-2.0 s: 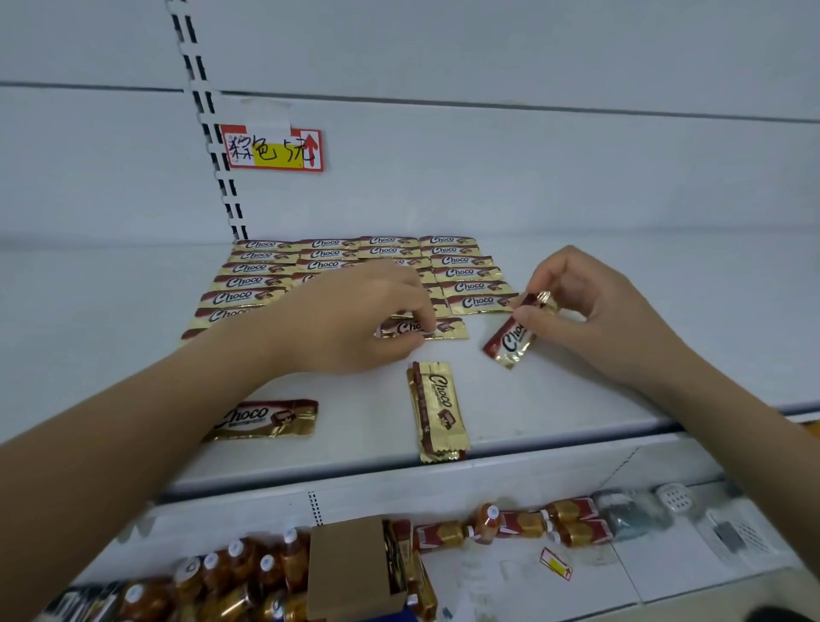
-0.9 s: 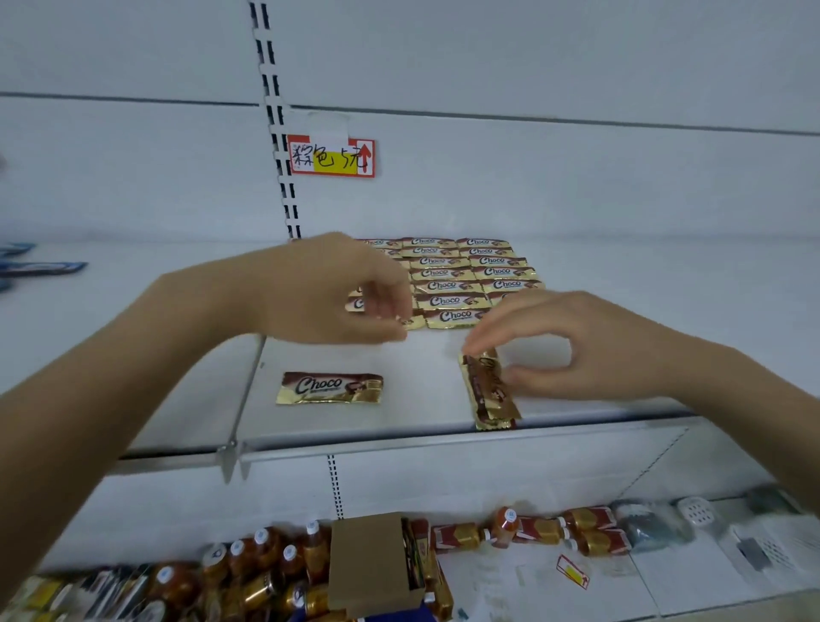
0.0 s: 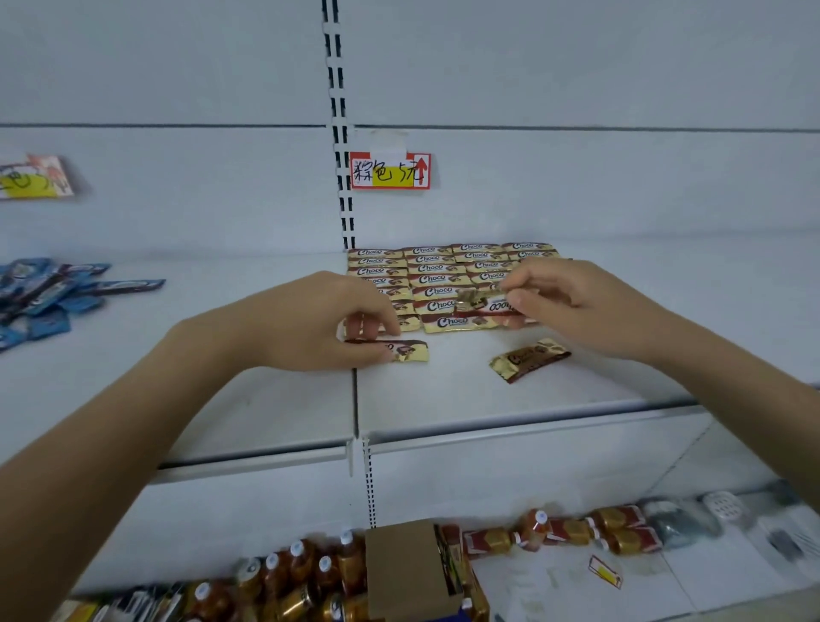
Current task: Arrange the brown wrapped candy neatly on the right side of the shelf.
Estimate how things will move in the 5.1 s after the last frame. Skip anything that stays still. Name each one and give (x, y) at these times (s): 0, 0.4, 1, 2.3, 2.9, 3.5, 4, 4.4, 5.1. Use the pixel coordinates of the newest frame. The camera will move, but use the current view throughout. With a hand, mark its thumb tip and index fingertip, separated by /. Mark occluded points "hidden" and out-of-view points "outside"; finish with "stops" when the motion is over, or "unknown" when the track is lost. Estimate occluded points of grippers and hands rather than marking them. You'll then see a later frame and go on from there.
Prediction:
brown and cream Choco candy: (489, 303) (457, 341) (472, 302) (461, 343) stops
brown and cream Choco candy: (529, 359) (529, 359) (529, 359) (529, 359) (526, 361) (556, 340) (548, 334) stops
left hand: (401, 354)/(401, 341) (381, 347)/(386, 345) (395, 340)/(401, 342) (391, 343)/(401, 340) (443, 315)/(451, 309) (487, 326)/(491, 324) (494, 337)/(498, 334) (495, 328)/(496, 321) (483, 302)/(472, 299)
right hand: (501, 297)/(493, 305) (459, 335)/(452, 332) (451, 309)/(443, 294) (455, 341)/(443, 335) (541, 363)/(511, 350) (553, 338)/(541, 331) (547, 333)/(521, 328) (563, 308)/(530, 306) (600, 281)/(566, 290)

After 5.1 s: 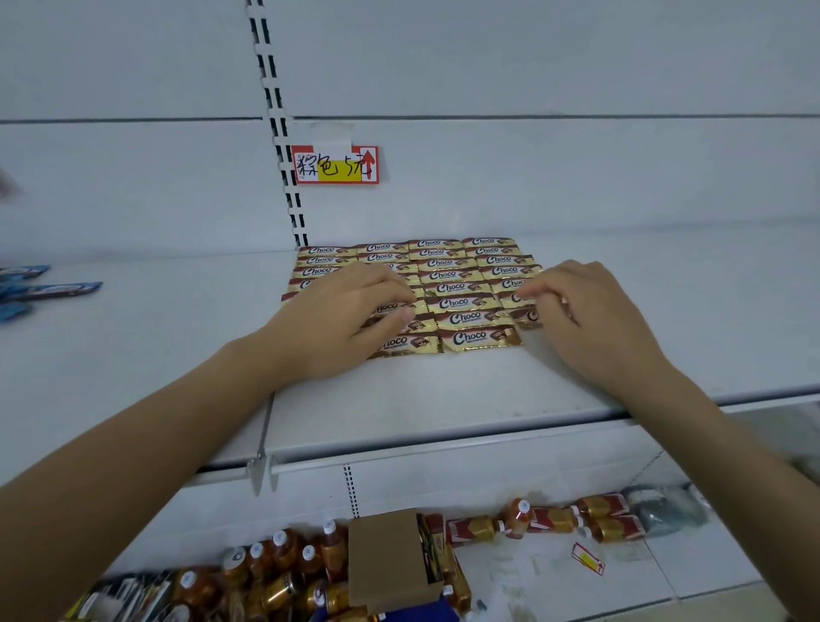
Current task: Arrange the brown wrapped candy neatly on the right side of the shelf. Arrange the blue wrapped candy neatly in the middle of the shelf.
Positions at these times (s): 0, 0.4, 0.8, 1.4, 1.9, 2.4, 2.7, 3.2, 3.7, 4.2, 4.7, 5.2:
blue Choco candy: hidden hidden hidden hidden hidden hidden outside (36, 340) stops
left hand: (413, 308)/(413, 302) (418, 303)/(422, 304) (425, 315)/(436, 313) (299, 277)/(310, 263) outside outside outside outside outside outside outside outside
right hand: (541, 284)/(513, 291) (542, 291)/(517, 289) (546, 291)/(517, 307) (382, 294)/(348, 278) (10, 303)/outside outside outside outside outside outside outside outside

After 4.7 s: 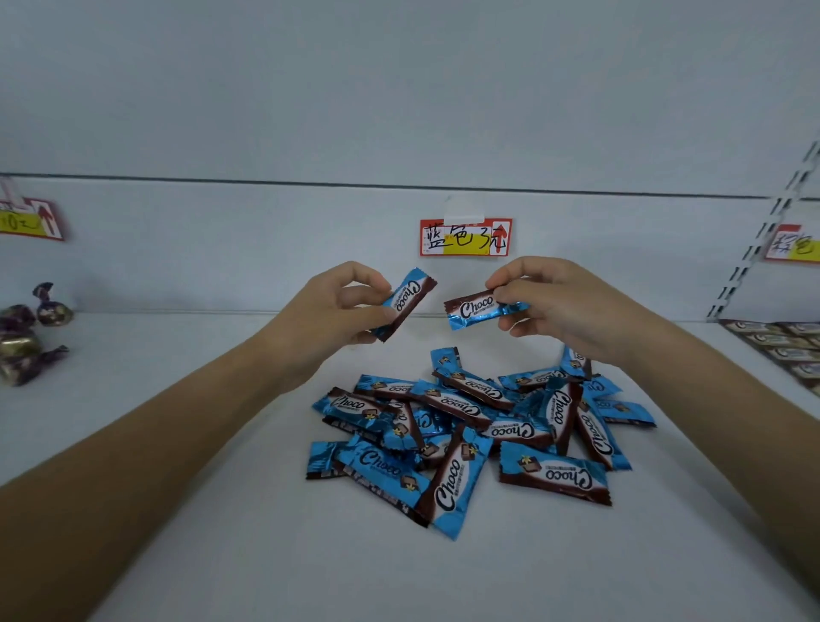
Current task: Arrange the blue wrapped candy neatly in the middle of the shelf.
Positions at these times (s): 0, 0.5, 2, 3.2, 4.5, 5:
blue Choco candy: (402, 304) (387, 306) hidden hidden (399, 322) (399, 322)
blue Choco candy: (486, 308) (475, 318) (456, 324) stops
blue Choco candy: hidden hidden (453, 371) (505, 307) (526, 295) (516, 330)
blue Choco candy: hidden hidden (567, 364) (573, 301) (589, 332) (594, 329)
left hand: (397, 309)/(393, 297) (398, 299)/(402, 278) (445, 375)/(470, 368) (507, 313)/(512, 305) (548, 291)/(545, 278) (518, 316)/(534, 319)
right hand: (490, 292)/(481, 290) (485, 304)/(479, 300) (585, 372)/(548, 362) (572, 293)/(576, 291) (592, 320)/(583, 315) (595, 325)/(577, 321)

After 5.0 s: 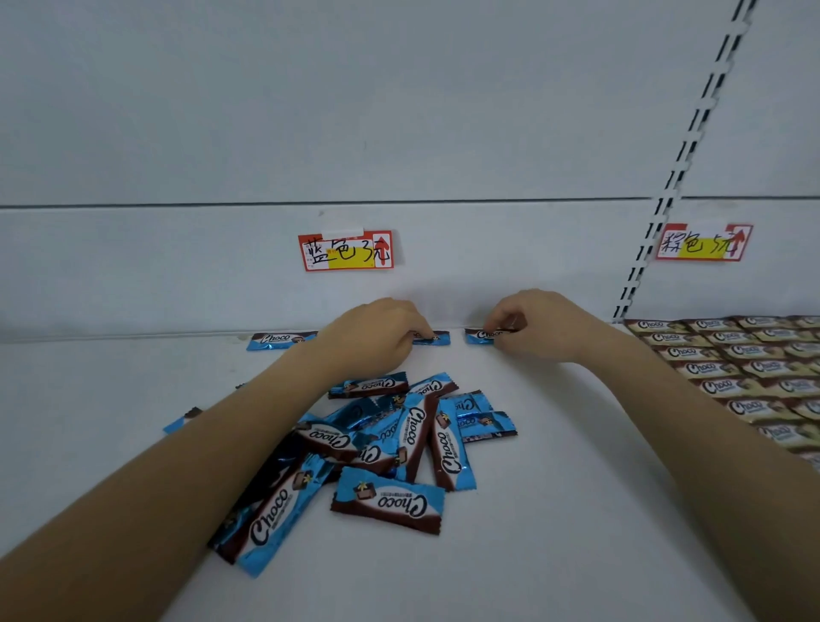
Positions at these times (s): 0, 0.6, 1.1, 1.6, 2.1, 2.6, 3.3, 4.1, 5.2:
blue Choco candy: (427, 339) (420, 336) (316, 347) stops
blue Choco candy: (488, 336) (477, 332) (418, 337) hidden hidden hidden (469, 333) stops
blue Choco candy: hidden hidden (275, 403) (277, 412) (240, 352) (262, 374) (280, 358) (265, 357) (265, 357)
blue Choco candy: (369, 385) (369, 385) (369, 385) (366, 383) (341, 331) (334, 368) (342, 354) stops
blue Choco candy: hidden hidden hidden hidden (286, 446) (286, 446) (286, 446) (269, 454) (389, 334)
blue Choco candy: hidden hidden (336, 431) (336, 431) (336, 431) (336, 431) (336, 431) (343, 425) (488, 316)
left hand: (412, 326)/(435, 328) (414, 326)/(427, 326) (305, 361)/(309, 360) (282, 411)/(294, 398) (263, 357)/(276, 307) (274, 360)/(270, 357) (277, 346)/(293, 339) (248, 444)/(238, 429) (382, 320)/(384, 314)
right hand: (493, 332)/(479, 328) (472, 327)/(452, 322) (414, 341)/(396, 337) (354, 394)/(351, 375) (337, 324)/(331, 314) (330, 356)/(328, 348) (344, 349)/(334, 347) (306, 442)/(310, 432) (492, 312)/(475, 308)

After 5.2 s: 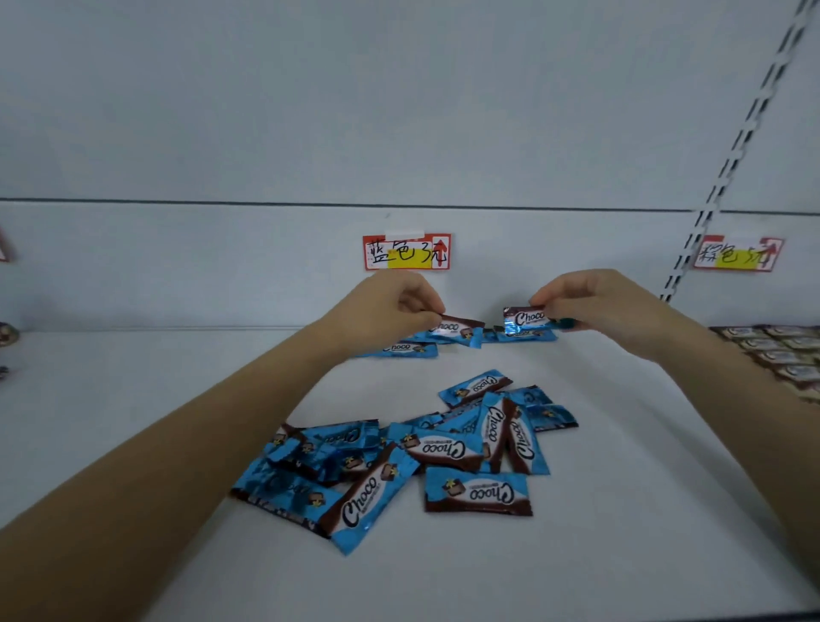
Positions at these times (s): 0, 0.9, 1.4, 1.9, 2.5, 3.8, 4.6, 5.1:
blue Choco candy: (451, 331) (470, 349) stops
blue Choco candy: (536, 318) (529, 350) hidden hidden hidden (525, 347) (525, 347) (518, 348)
blue Choco candy: (474, 387) (474, 387) (475, 390) (427, 317) (347, 318) (324, 374) (331, 364) (334, 365)
blue Choco candy: hidden (515, 399) (525, 400) (530, 377) (462, 346) (404, 371) (401, 363) (405, 363)
left hand: (444, 317)/(446, 313) (470, 343)/(475, 339) (483, 388)/(481, 377) (434, 309)/(438, 292) (339, 310)/(346, 301) (344, 368)/(348, 366) (347, 349)/(352, 339) (343, 342)/(358, 329)
right hand: (542, 314)/(528, 309) (534, 345)/(516, 347) (513, 401)/(490, 383) (529, 381)/(518, 369) (453, 339)/(439, 330) (395, 366)/(378, 360) (401, 338)/(385, 324) (455, 317)/(437, 302)

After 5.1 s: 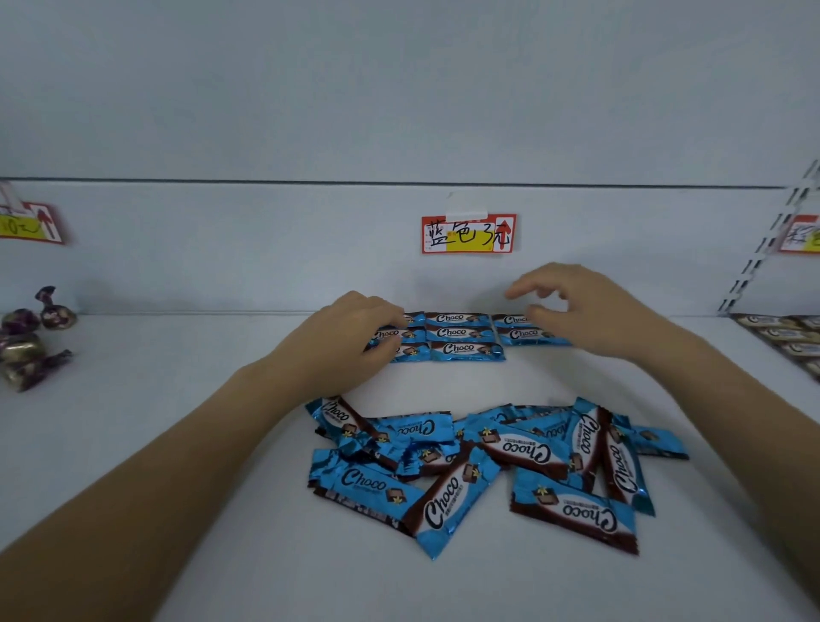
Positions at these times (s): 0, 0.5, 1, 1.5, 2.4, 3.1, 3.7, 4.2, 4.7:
blue Choco candy: (415, 427) (415, 427) (415, 427) (419, 428) (441, 323) (536, 315) (547, 360) (545, 350) (547, 351)
blue Choco candy: (519, 448) (519, 448) (519, 448) (519, 447) (560, 308) (616, 332) (609, 360) (602, 352) (602, 351)
left hand: (403, 328)/(414, 315) (408, 338)/(425, 327) (409, 340)/(427, 327) (441, 431)/(449, 405) (467, 326)/(447, 332) (554, 320)/(555, 262) (549, 349)/(553, 352) (552, 350)/(559, 330) (561, 354)/(559, 326)
right hand: (519, 303)/(498, 287) (552, 316)/(533, 303) (582, 322)/(563, 313) (491, 423)/(468, 397) (546, 300)/(540, 293) (620, 332)/(619, 317) (604, 358)/(599, 354) (601, 344)/(587, 338) (600, 343)/(576, 331)

